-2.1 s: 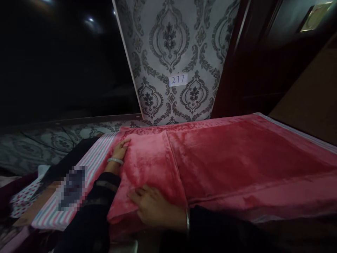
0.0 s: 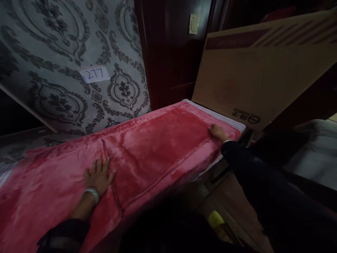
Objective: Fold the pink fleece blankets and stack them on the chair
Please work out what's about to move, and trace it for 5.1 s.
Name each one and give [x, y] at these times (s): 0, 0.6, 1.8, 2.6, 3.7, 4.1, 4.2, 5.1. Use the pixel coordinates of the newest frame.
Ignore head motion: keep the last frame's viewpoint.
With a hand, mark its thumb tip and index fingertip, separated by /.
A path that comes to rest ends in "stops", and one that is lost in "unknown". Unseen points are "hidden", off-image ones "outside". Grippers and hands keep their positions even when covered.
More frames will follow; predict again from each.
pink fleece blanket: [137, 158] [153, 157] [152, 164] [149, 165] [140, 155] [153, 155] [152, 156] [145, 163]
left hand: [112, 169]/[107, 159] [114, 174]/[114, 161] [108, 150]/[102, 145] [111, 150]/[105, 144] [110, 161]/[106, 155] outside/[55, 244] outside outside

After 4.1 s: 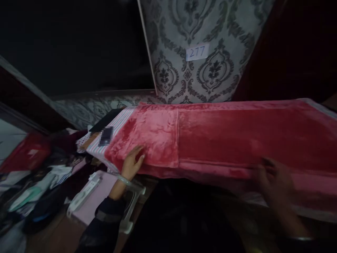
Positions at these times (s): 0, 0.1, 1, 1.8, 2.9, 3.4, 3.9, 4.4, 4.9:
pink fleece blanket: [216, 137] [216, 137] [206, 138] [205, 139] [204, 138] [206, 137] [206, 137] [207, 135] [209, 134]
left hand: [145, 154]/[145, 147] [139, 160]/[139, 151] [130, 163]/[132, 150] [136, 159]/[139, 151] [135, 151]/[136, 150] [130, 147]/[126, 138] [142, 158]/[145, 153] [138, 150]/[142, 149] [172, 152]/[174, 150]
right hand: [260, 164]/[260, 155] [227, 167]/[226, 160] [176, 157]/[172, 149] [175, 161]/[171, 150] [174, 141]/[170, 139] [170, 143]/[162, 137] [177, 159]/[170, 156] [175, 146]/[178, 146] [177, 147]/[175, 148]

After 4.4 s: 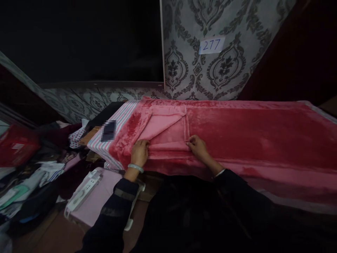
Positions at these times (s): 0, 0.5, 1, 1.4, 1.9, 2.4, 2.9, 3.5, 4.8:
left hand: [146, 145]/[150, 145] [183, 148]/[185, 146] [183, 150]/[186, 149] [168, 143]/[173, 143] [149, 110]/[147, 109] [169, 132]/[170, 133] [182, 153]/[183, 145] [181, 157]/[186, 149] [194, 159]/[195, 146]
right hand: [186, 143]/[189, 143] [188, 143]/[184, 145] [190, 142]/[186, 145] [182, 152]/[175, 150] [182, 153]/[175, 149] [182, 152]/[176, 149] [188, 156]/[184, 151] [179, 149]/[178, 138] [183, 113]/[180, 109]

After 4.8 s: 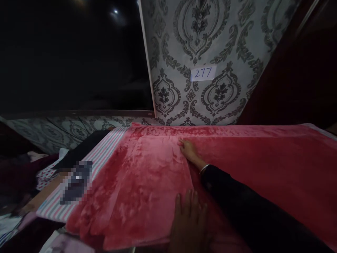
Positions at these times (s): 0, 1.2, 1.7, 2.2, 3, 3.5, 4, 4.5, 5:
pink fleece blanket: [226, 183] [215, 177] [233, 172] [229, 169] [235, 182] [221, 185] [208, 178] [213, 175] [208, 173]
left hand: [207, 228]/[205, 203] [203, 213]/[206, 198] [199, 209]/[205, 191] [200, 170]/[196, 158] [197, 151]/[199, 149] [223, 145]/[216, 137] [209, 146]/[205, 138] [208, 143]/[205, 138] [218, 141]/[213, 132]
right hand: [182, 145]/[177, 139] [288, 193]/[285, 176] unknown

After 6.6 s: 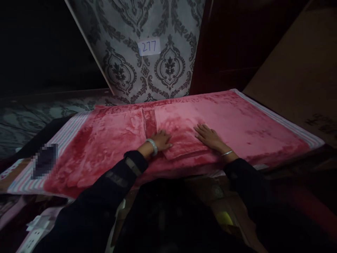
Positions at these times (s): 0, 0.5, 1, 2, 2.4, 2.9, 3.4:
left hand: [173, 146]/[173, 136] [172, 157]/[169, 144] [168, 147]/[168, 136] [171, 149]/[171, 138] [183, 155]/[175, 140] [149, 156]/[146, 144] [140, 169]/[142, 156]
right hand: [195, 135]/[193, 128] [198, 147]/[193, 143] [195, 145]/[190, 141] [197, 138]/[194, 131] [186, 144]/[186, 134] [176, 144]/[174, 134] [155, 158]/[153, 146]

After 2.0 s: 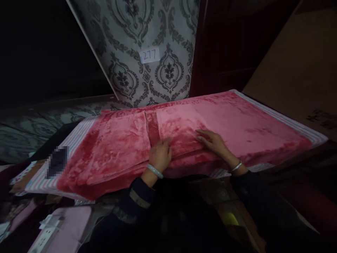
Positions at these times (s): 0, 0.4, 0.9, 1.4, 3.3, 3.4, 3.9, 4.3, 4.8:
pink fleece blanket: [158, 137] [157, 137] [156, 138] [153, 138] [186, 130] [185, 130] [184, 127] [184, 130] [184, 124]
left hand: [172, 147]/[172, 138] [184, 154]/[176, 139] [151, 155]/[149, 143] [143, 167]/[145, 155] [171, 119]/[170, 117] [159, 123]/[156, 121] [157, 138]/[153, 131] [159, 143]/[156, 134] [166, 148]/[162, 144]
right hand: [197, 137]/[194, 131] [187, 143]/[187, 133] [177, 143]/[175, 134] [157, 157]/[155, 146] [218, 124]/[205, 126] [212, 123]/[203, 124] [199, 108]/[196, 94] [204, 115]/[204, 112] [202, 121]/[199, 117]

